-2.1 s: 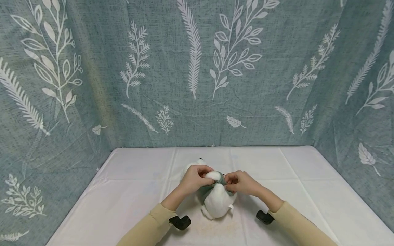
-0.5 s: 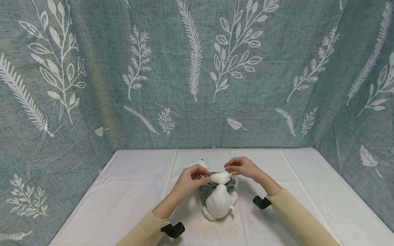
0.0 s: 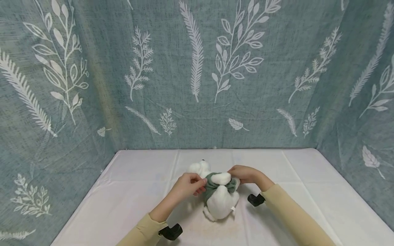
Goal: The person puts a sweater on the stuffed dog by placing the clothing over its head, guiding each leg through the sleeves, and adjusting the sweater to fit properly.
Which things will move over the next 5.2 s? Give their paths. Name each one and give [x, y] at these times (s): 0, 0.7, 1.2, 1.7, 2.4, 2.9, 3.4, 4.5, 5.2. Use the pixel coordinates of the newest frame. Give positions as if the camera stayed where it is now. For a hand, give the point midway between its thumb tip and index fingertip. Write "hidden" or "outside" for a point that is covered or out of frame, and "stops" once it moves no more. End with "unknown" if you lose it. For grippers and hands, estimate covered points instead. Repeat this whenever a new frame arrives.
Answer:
white stuffed dog: [215, 190] [219, 185] [218, 181] [218, 175] [218, 168] [218, 162] [218, 164] [218, 176] [219, 176]
small green sweater: [214, 186] [223, 183] [223, 179] [222, 175] [220, 171] [219, 172] [219, 177] [220, 189] [220, 189]
left hand: [198, 181] [201, 173] [202, 170] [202, 168] [202, 166] [202, 166] [201, 170] [200, 181] [205, 156]
right hand: [216, 176] [222, 176] [221, 173] [221, 168] [222, 166] [221, 166] [222, 170] [223, 180] [213, 156]

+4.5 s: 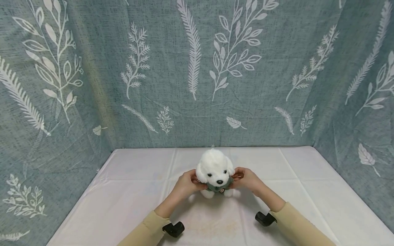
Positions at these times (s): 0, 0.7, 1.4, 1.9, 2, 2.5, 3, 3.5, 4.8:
white stuffed dog: [216, 174] [217, 175] [218, 177] [213, 178] [210, 178] [205, 173] stops
small green sweater: [217, 188] [217, 188] [219, 189] [217, 187] [215, 187] [206, 181] [206, 182] [206, 181] [209, 181]
left hand: [197, 179] [203, 155] [207, 157] [198, 154] [196, 154] [188, 147] [191, 151] [194, 156] [192, 156]
right hand: [221, 179] [211, 154] [209, 156] [211, 164] [212, 165] [212, 173] [211, 179] [207, 181] [214, 169]

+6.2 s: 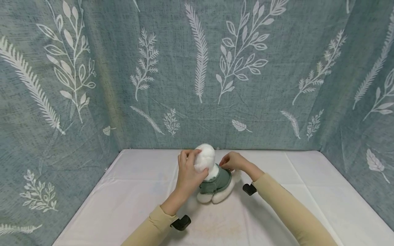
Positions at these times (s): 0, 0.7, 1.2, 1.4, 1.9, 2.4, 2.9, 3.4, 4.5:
white stuffed dog: [212, 176] [212, 175] [212, 176] [213, 176] [210, 175] [208, 175] [207, 175] [209, 174] [221, 173]
small green sweater: [215, 183] [215, 183] [215, 183] [216, 183] [213, 184] [213, 184] [208, 186] [213, 183] [222, 184]
left hand: [197, 159] [197, 158] [197, 159] [197, 159] [188, 147] [187, 146] [190, 149] [188, 153] [202, 161]
right hand: [212, 165] [214, 169] [212, 167] [214, 168] [213, 155] [204, 165] [200, 164] [205, 161] [222, 161]

